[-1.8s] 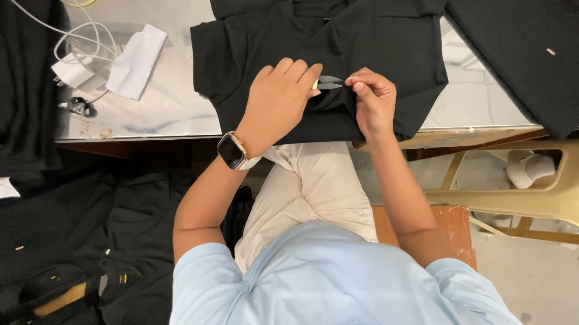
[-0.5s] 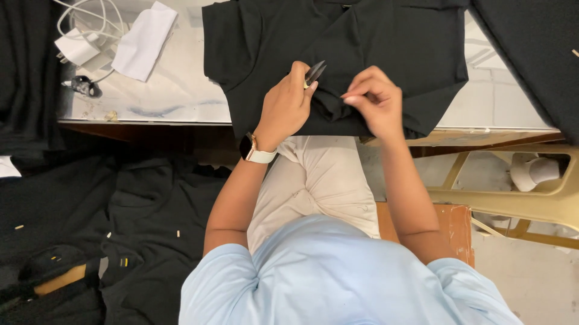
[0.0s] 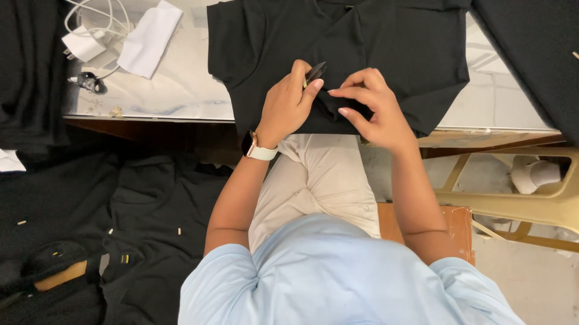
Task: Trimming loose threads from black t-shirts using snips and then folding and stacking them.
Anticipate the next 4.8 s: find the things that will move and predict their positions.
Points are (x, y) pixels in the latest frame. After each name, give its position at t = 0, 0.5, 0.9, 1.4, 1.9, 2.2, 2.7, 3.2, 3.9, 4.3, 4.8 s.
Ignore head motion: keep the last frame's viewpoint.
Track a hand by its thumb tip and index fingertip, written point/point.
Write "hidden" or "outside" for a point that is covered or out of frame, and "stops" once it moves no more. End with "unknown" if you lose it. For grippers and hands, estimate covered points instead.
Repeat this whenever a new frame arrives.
black t-shirt: (342, 59) (341, 58) (341, 56) (339, 55) (355, 67) (355, 67) (347, 63) (342, 62) (332, 56) (332, 52) (338, 49)
thread snips: (310, 77) (293, 69) (306, 70) (303, 66) (183, 36) (263, 67) (325, 88) (383, 81) (374, 62) (367, 57) (380, 68)
left hand: (321, 80)/(310, 79) (299, 73)/(300, 79) (313, 73)/(306, 76) (309, 70)/(303, 75) (203, 38)/(188, 46) (283, 74)/(265, 75) (341, 99)/(327, 92) (377, 84)/(376, 81) (361, 67)/(363, 67) (363, 69)/(362, 60) (386, 73)/(368, 73)
right hand: (339, 106)/(333, 92) (338, 96)/(340, 94) (325, 93)/(334, 79) (361, 71)/(365, 81) (570, 94)/(557, 92) outside (390, 122)/(395, 121) (385, 112)/(397, 87) (413, 84)/(421, 72) (388, 70)/(389, 65) (428, 58)/(425, 67)

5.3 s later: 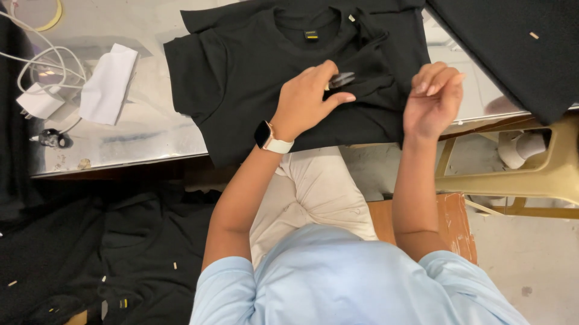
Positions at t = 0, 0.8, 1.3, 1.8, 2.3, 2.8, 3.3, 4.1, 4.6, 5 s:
black t-shirt: (297, 65) (303, 77) (306, 83) (305, 81) (303, 80) (304, 82) (306, 82) (310, 80) (344, 79) (341, 73)
thread snips: (336, 82) (305, 140) (303, 133) (303, 133) (304, 135) (322, 161) (321, 165) (317, 156) (199, 65) (234, 82)
left hand: (354, 96)/(333, 81) (296, 120)/(295, 135) (303, 140)/(304, 134) (306, 139)/(310, 130) (307, 140)/(312, 128) (337, 135)/(341, 130) (333, 136)/(337, 132) (347, 158)/(349, 135) (210, 69)/(190, 68) (270, 70)/(251, 78)
right hand: (460, 75)/(432, 95) (366, 115)/(369, 132) (353, 121)/(365, 123) (371, 120)/(366, 119) (383, 112)/(370, 118) (355, 130)/(368, 124) (357, 130)/(367, 125) (398, 109)/(387, 93) (266, 123)/(266, 75) (283, 91)/(276, 64)

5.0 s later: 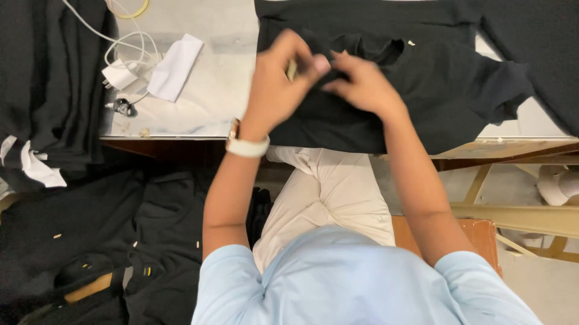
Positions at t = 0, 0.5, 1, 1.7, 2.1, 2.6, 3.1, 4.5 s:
black t-shirt: (385, 77) (376, 88) (379, 89) (376, 89) (378, 86) (376, 83) (375, 86) (373, 88)
thread snips: (292, 69) (289, 114) (312, 120) (304, 126) (308, 126) (288, 124) stops
left hand: (326, 60)/(307, 67) (309, 102)/(309, 100) (320, 125)/(313, 119) (322, 123)/(314, 124) (321, 122)/(321, 121) (307, 121)/(308, 125) (303, 114)/(304, 118) (301, 116)/(300, 118)
right hand: (326, 89)/(324, 64) (357, 127)/(352, 124) (340, 141)/(333, 138) (363, 130)/(358, 129) (369, 103)/(364, 103) (357, 111)/(366, 99) (332, 131)/(334, 122) (368, 111)/(365, 118)

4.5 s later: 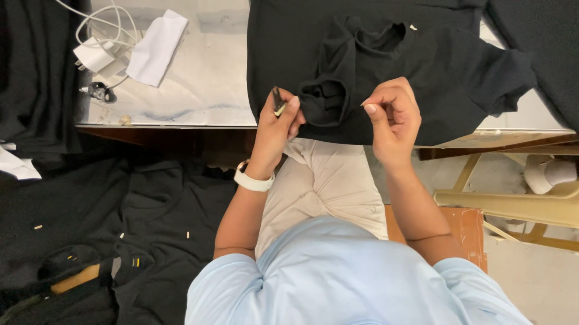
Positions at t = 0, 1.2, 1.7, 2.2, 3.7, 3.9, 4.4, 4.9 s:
black t-shirt: (373, 70) (382, 67) (365, 60) (372, 25) (367, 42) (358, 48) (334, 48) (336, 52)
thread snips: (279, 105) (288, 121) outside (190, 27) (258, 135) (255, 134) (187, 130) (187, 131)
left hand: (295, 100)/(294, 103) (288, 122)/(289, 115) outside (212, 8)/(220, 10) (251, 140)/(263, 131) (267, 120)/(269, 123) (181, 111)/(184, 113) (182, 110)/(186, 113)
right hand: (368, 96)/(364, 104) (472, 101)/(486, 101) unknown

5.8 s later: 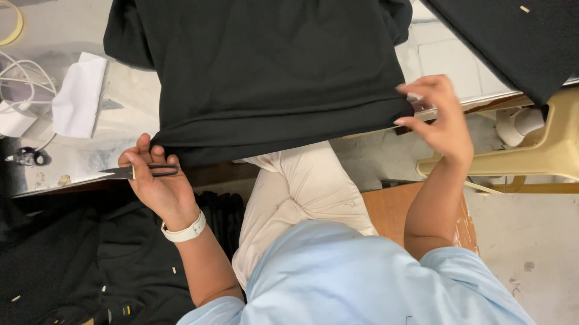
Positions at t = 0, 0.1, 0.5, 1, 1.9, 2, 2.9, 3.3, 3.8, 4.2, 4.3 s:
thread snips: (138, 172) (137, 172) (132, 176) (160, 149) (144, 132) (144, 132) (138, 130) (132, 106) (271, 108) (400, 109) (403, 112)
left hand: (126, 156)/(137, 153) (127, 155)/(138, 151) (119, 163)/(136, 159) (167, 147)/(152, 134) (156, 118)/(158, 128) (157, 119)/(159, 128) (150, 114)/(151, 124) (149, 98)/(134, 100) (417, 103)/(393, 99) (405, 108)/(373, 109) (412, 117)/(380, 104)
right hand: (402, 108)/(410, 93) (405, 103)/(405, 103) (524, 84)/(513, 92) (420, 115)/(402, 104) (447, 53)/(420, 55) (450, 55)/(422, 53) (416, 91)/(421, 88) (463, 88)/(463, 95) (453, 105)/(451, 108) (456, 118)/(452, 121) (453, 116)/(448, 117)

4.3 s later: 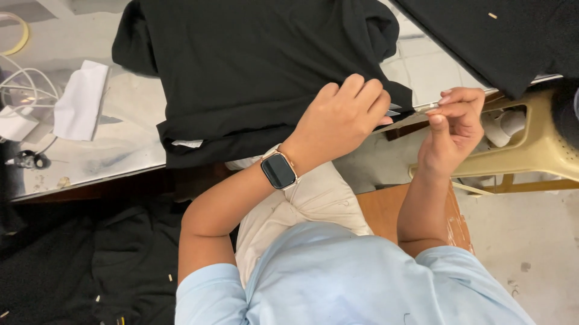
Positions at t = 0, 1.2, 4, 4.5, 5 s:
black t-shirt: (264, 72) (281, 63) (294, 102) (307, 196) (305, 133)
thread snips: (391, 110) (104, 126) stops
left hand: (399, 112)/(370, 102) outside/(154, 15) outside (324, 153)/(307, 154) unknown
right hand: (436, 111)/(432, 113) outside outside (329, 159)/(328, 126) unknown

